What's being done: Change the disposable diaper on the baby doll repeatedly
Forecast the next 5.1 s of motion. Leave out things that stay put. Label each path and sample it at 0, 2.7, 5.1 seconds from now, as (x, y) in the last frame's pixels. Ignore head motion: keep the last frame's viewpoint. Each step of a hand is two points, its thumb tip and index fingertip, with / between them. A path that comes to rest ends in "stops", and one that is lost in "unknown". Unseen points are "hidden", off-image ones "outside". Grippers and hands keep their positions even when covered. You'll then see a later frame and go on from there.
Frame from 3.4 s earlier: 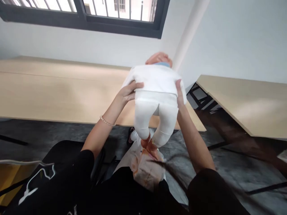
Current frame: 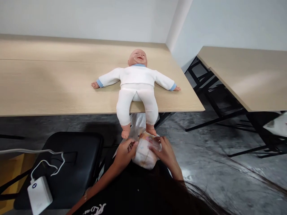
white disposable diaper: (146, 152) (160, 157) (142, 110)
left hand: (138, 144)/(136, 148) (120, 118)/(142, 121) (130, 107)/(146, 109)
right hand: (151, 146)/(154, 141) (170, 137)/(161, 145) (158, 97)/(153, 96)

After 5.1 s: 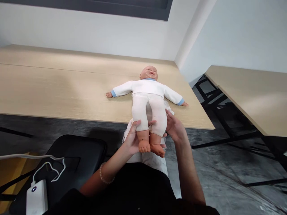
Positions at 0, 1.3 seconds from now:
white disposable diaper: (150, 122) (146, 128)
left hand: (142, 120)/(156, 122) (133, 134)/(130, 127)
right hand: (167, 112)/(162, 110) (164, 135)/(173, 128)

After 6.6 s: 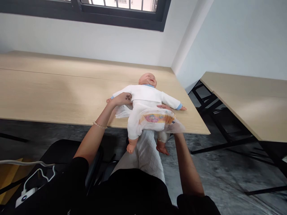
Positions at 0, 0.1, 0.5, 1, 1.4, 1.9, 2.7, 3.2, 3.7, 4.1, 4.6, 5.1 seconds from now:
white disposable diaper: (155, 120) (155, 123) (150, 124) (148, 110) (148, 110) (150, 112) (155, 113) (154, 113) (152, 112) (149, 112) (145, 110) (144, 110)
left hand: (132, 105)/(131, 102) (131, 105)/(129, 103) (130, 109)/(125, 109) unknown

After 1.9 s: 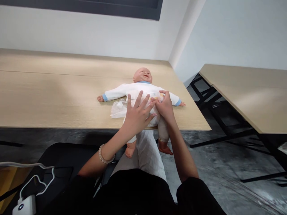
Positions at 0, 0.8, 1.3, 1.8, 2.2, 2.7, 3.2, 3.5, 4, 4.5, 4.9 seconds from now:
white disposable diaper: (148, 111) (153, 111) (152, 112) (150, 111) (148, 111) (143, 109) (142, 109) (142, 111) (145, 113) (144, 113) (142, 114)
left hand: (156, 114)/(156, 103) (155, 107)/(156, 98) (162, 114)/(164, 106) (161, 113)/(164, 110) (165, 112)/(165, 113) (164, 117)/(163, 114) (160, 117)/(158, 115) (123, 103)/(125, 103) (122, 109)/(119, 102) (123, 104)/(124, 103) (122, 106)/(124, 102)
right hand: (153, 98)/(160, 92) (163, 111)/(162, 106) (162, 115)/(161, 108) (175, 102)/(175, 103) (175, 97)/(178, 93) (156, 98)/(159, 93) (153, 99)/(153, 95) (146, 100)/(144, 97) (119, 104)/(118, 99) (120, 101)/(120, 97) (116, 99)/(117, 102)

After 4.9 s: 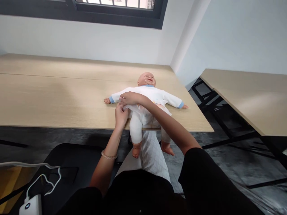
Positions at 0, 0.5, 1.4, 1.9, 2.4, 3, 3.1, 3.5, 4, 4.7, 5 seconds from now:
left hand: (128, 108)/(130, 104) (127, 107)/(126, 104) (125, 102)/(121, 101) (127, 102)/(123, 101) (134, 99)/(130, 99) (142, 104)/(135, 98) (141, 104)/(134, 98) (138, 104)/(135, 99) (141, 107)/(144, 104) (145, 126)/(141, 123) (139, 124)/(140, 122)
right hand: (122, 102)/(123, 105) (128, 102)/(128, 104) (128, 106)/(124, 101) (124, 97)/(123, 99) (130, 94)/(128, 97) (136, 96)/(133, 96) (136, 95)/(131, 94) (145, 99)/(141, 93) (147, 103)/(149, 97) (161, 125)/(165, 122) (161, 127)/(160, 123)

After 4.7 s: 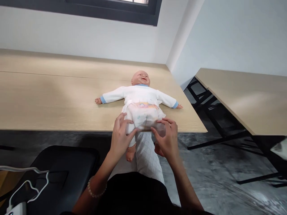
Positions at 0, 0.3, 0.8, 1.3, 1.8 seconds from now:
left hand: (137, 128)/(133, 124) (131, 126)/(132, 124) (128, 124)/(128, 124) (130, 127)/(128, 126) (128, 125)/(124, 123)
right hand: (154, 127)/(158, 123) (154, 128)/(153, 124) (148, 126)/(148, 127) (147, 130)/(147, 127) (150, 126)/(154, 124)

